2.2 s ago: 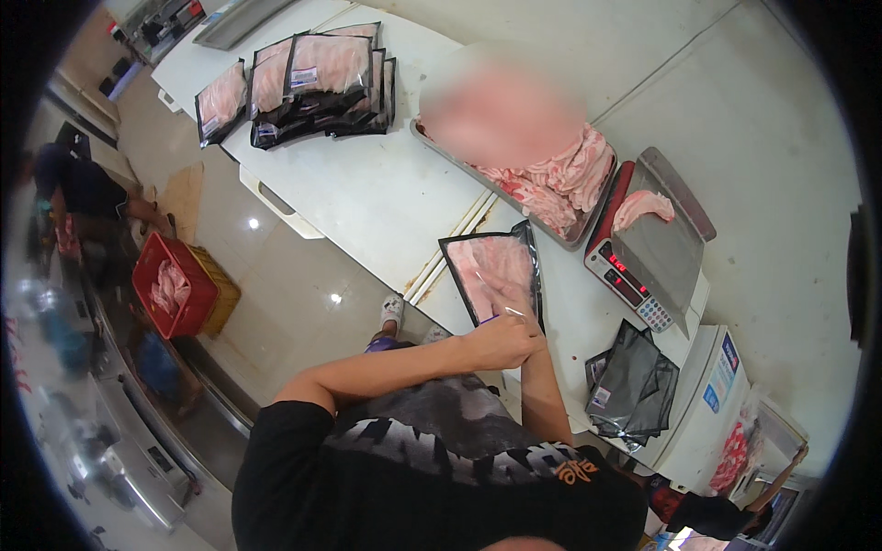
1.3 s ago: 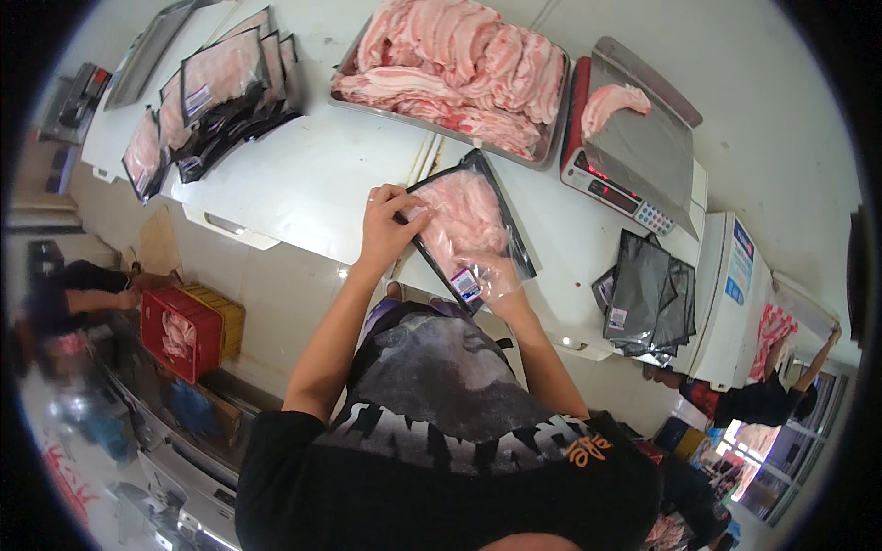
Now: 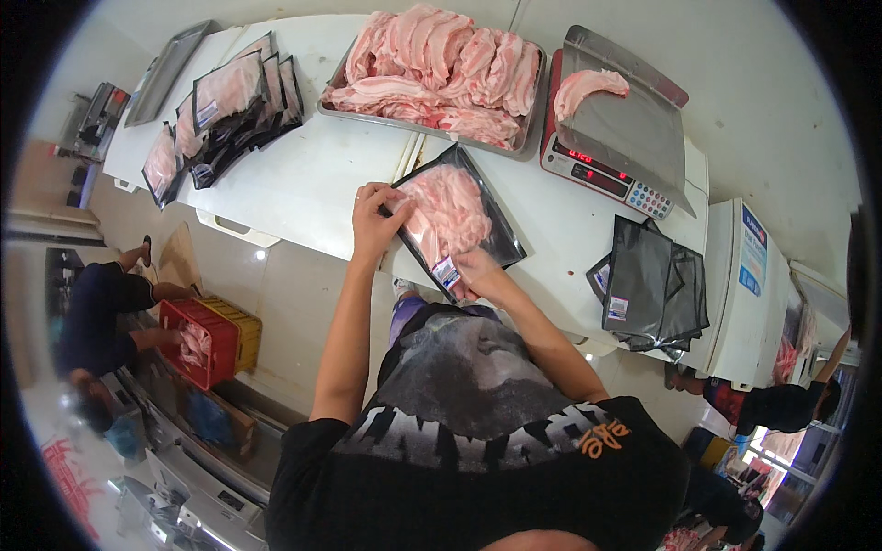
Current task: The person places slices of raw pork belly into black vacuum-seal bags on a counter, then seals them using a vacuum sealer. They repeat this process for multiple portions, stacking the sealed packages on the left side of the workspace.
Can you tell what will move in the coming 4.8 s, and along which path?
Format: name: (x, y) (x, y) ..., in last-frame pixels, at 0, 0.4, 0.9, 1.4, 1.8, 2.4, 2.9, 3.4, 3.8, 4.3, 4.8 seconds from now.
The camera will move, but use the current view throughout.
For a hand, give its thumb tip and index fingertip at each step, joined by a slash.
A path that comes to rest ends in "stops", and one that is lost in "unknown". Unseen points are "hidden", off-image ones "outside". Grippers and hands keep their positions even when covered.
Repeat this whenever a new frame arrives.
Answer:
raw pork belly slice: (584, 84) (584, 84) (584, 84) (584, 84) (584, 84) (584, 84) (584, 84) (589, 108) (592, 110) (607, 94) (652, 103)
left hand: (413, 206)/(401, 197) (412, 206)/(400, 197) (413, 204)/(401, 196) (392, 190)/(395, 192) (380, 186)/(389, 192) (394, 191)/(393, 194) (391, 199)/(390, 201) (404, 203)/(402, 204) (408, 209)/(405, 207) (406, 202)/(405, 203) (337, 269)/(343, 271)
right hand: (449, 271)/(444, 278) (450, 282)/(445, 279) (454, 276)/(444, 272) (456, 276)/(452, 265) (456, 277)/(451, 265) (450, 276)/(451, 266) (591, 199)/(589, 201) (599, 84)/(610, 87) (595, 94)/(605, 92) (604, 89)/(604, 75) (643, 116)/(640, 105)

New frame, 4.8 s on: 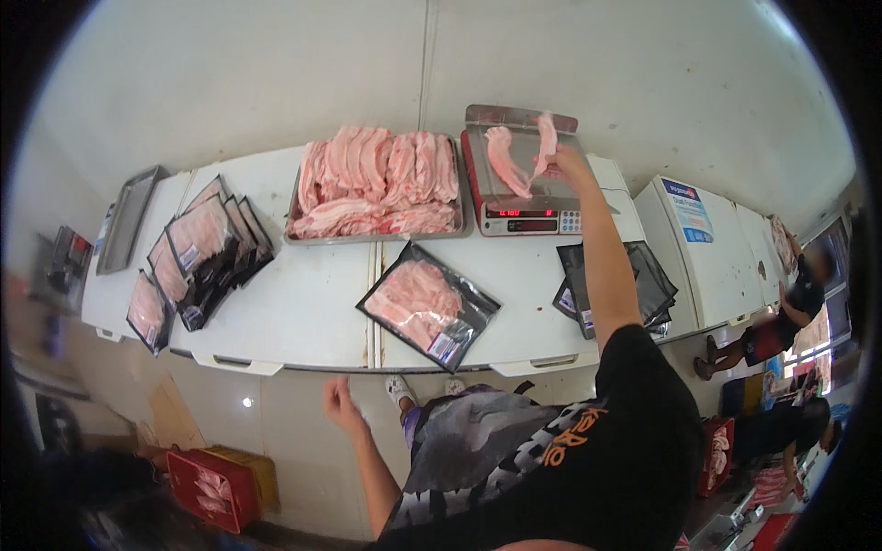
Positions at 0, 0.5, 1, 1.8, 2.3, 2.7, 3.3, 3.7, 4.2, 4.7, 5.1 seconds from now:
raw pork belly slice: (547, 142) (521, 256) (485, 305) (499, 322) (509, 321) (508, 318) (516, 314) (469, 301) (506, 326) (516, 366) (477, 356)
left hand: (341, 380)/(347, 381) (422, 325)/(427, 318) (483, 309)/(485, 302) (500, 326)/(486, 307) (503, 328)/(499, 310) (505, 327)/(503, 308) (516, 316)/(515, 310) (429, 284)/(445, 290) (458, 307)/(464, 299) (480, 345)/(467, 346) (480, 343)/(482, 337)
right hand: (544, 157)/(539, 148) (529, 285)/(512, 243) (511, 333)/(507, 297) (507, 320)/(494, 299) (520, 321)/(508, 307) (514, 320)/(509, 309) (540, 274)/(500, 273) (499, 322)/(479, 316) (531, 314)/(488, 295) (522, 364)/(501, 341) (464, 340)/(445, 318)

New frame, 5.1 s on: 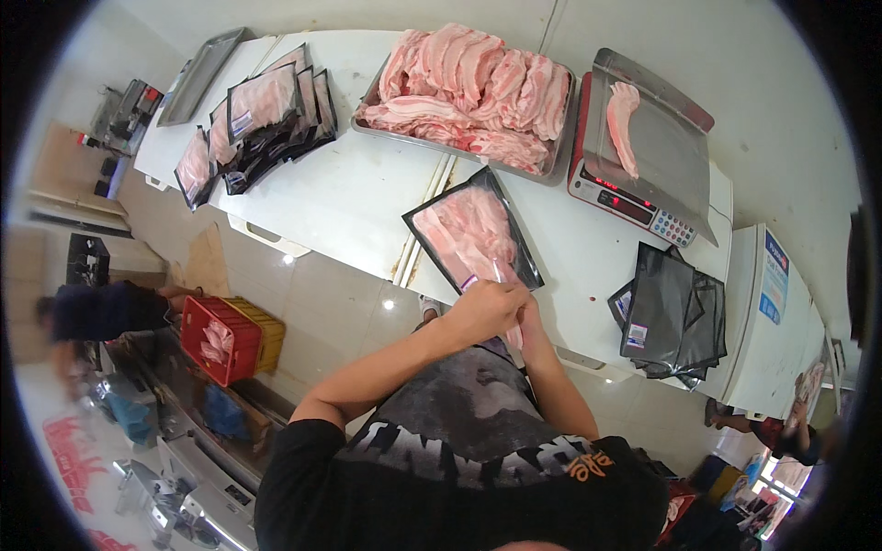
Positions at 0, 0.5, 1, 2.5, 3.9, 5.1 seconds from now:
raw pork belly slice: (510, 317) (483, 253) (469, 244) (459, 243) stops
left hand: (518, 308)/(523, 302) (520, 311)/(519, 308) (509, 323)/(518, 314) (450, 244)/(444, 214) (390, 201)/(393, 191) (394, 282)/(396, 280)
right hand: (504, 294)/(496, 262) (481, 248)/(472, 216) (468, 235)/(458, 210) (485, 296)/(489, 277) (651, 214)/(659, 205) (623, 101)/(626, 93)

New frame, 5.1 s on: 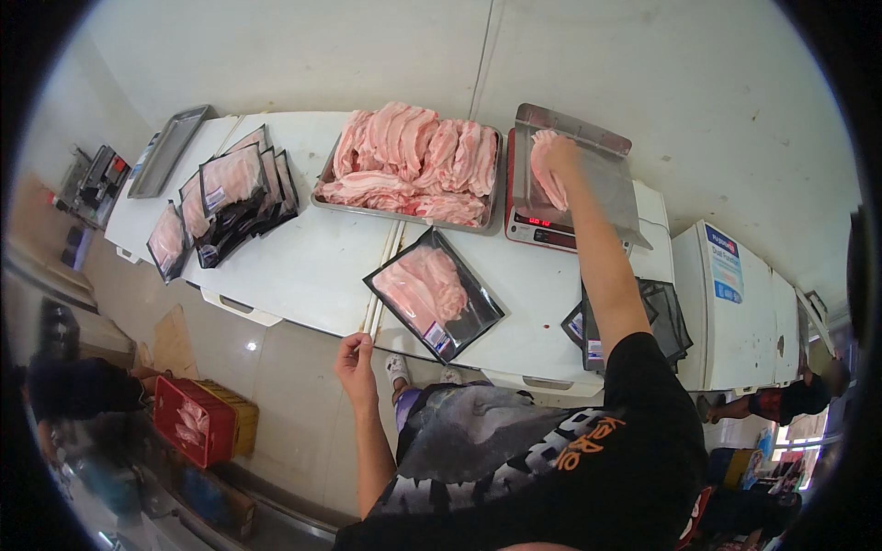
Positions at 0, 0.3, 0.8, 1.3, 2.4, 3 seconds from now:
raw pork belly slice: (546, 165) (624, 157) (514, 276) (523, 319) (517, 327) (509, 289)
left hand: (365, 338)/(366, 337) (362, 334)/(363, 332) (514, 297)/(518, 288) (516, 330)/(519, 307) (505, 336)/(496, 331) (499, 277)/(508, 283)
right hand: (551, 148)/(553, 139) (624, 153)/(621, 146) (518, 315)/(516, 294) (539, 315)/(531, 305) (529, 327)/(532, 323) (524, 301)/(508, 278)

